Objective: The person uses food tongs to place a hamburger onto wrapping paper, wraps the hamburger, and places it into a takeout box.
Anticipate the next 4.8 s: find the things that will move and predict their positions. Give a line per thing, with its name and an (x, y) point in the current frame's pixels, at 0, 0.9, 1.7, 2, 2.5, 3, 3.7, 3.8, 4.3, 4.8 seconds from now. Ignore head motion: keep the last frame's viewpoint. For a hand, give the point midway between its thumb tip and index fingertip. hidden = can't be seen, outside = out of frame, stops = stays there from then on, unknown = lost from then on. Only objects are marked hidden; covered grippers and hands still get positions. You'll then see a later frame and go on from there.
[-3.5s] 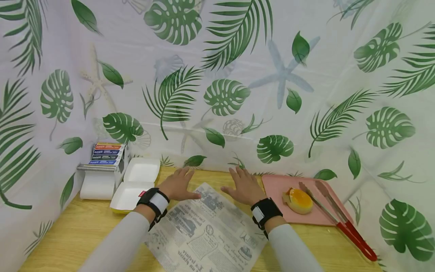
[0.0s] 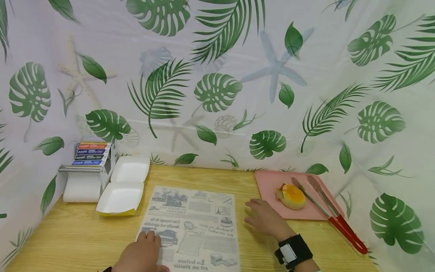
hamburger: (292, 196) (292, 196) (292, 196) (292, 196) (292, 196) (292, 196) (292, 196) (292, 196) (282, 200) (265, 189)
red-handled metal tongs: (330, 212) (330, 212) (330, 212) (330, 212) (323, 219) (326, 216) (319, 233) (319, 232) (316, 231) (298, 222)
pink tray: (297, 196) (296, 196) (288, 199) stops
right hand: (249, 206) (287, 213) (279, 217) (301, 210) (325, 223) (327, 223) (327, 241) (326, 243) (325, 241) (313, 232)

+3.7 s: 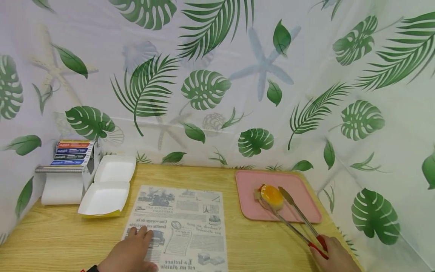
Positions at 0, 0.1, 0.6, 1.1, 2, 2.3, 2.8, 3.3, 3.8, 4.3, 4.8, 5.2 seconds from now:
hamburger: (271, 198) (271, 198) (269, 198) (251, 187) (173, 225) (175, 227) (185, 229) stops
red-handled metal tongs: (303, 229) (304, 228) (301, 227) (283, 219) (208, 240) (210, 242) (214, 242) (267, 211) (300, 216) (299, 212) (296, 209) (296, 214)
right hand: (312, 235) (311, 237) (310, 235) (299, 228) (242, 243) (244, 246) (244, 246) (283, 224) (309, 231) (307, 224) (304, 221) (287, 199)

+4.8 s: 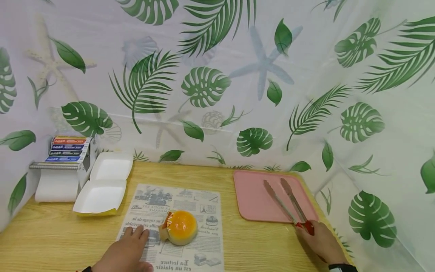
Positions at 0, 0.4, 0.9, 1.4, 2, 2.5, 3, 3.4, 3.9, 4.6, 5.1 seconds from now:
newsprint-pattern wrapping paper: (174, 227) (174, 227) (174, 227) (177, 228) (181, 232) (184, 229) (183, 227) (184, 226) (184, 227) (186, 232) (186, 233)
left hand: (163, 242) (164, 242) (163, 241) (163, 239) (167, 227) (170, 220) (188, 177) (191, 174) (193, 176) (194, 212) (193, 236)
right hand: (301, 222) (284, 199) (220, 200) (211, 208) (219, 224) stops

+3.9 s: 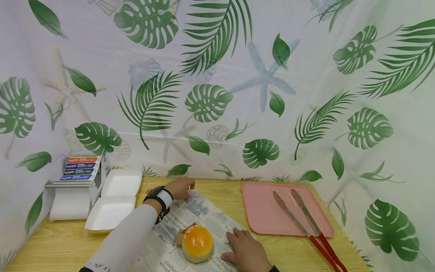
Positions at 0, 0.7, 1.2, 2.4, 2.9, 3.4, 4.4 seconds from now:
left hand: (200, 188) (201, 226) (201, 250) (209, 240) (208, 241) (207, 244) (194, 218)

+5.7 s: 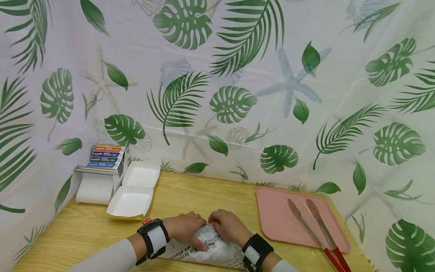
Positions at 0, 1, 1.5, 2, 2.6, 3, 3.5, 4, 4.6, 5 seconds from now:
left hand: (214, 228) (215, 232) (214, 231) (213, 231) (214, 232) (209, 237) (207, 237) (205, 238) (209, 235) (219, 237)
right hand: (218, 217) (221, 234) (223, 227) (227, 225) (217, 233) (218, 239) (222, 239) (227, 243) stops

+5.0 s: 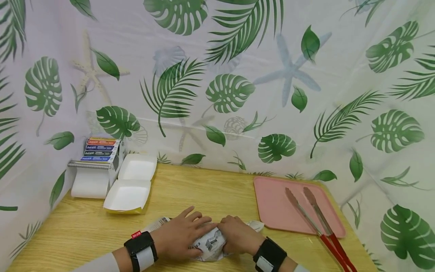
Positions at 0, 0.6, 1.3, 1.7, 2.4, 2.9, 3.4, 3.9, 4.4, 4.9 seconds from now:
newsprint-pattern wrapping paper: (210, 243) (211, 243) (210, 243) (210, 244) (213, 244) (209, 242) (202, 236) (203, 238) (199, 242) (195, 240)
left hand: (218, 228) (219, 233) (214, 236) (214, 236) (215, 236) (215, 236) (208, 233) (211, 230) (202, 231) (197, 230)
right hand: (226, 232) (226, 229) (226, 232) (228, 229) (257, 228) (231, 218) (211, 228) (213, 229) (210, 230) (209, 230)

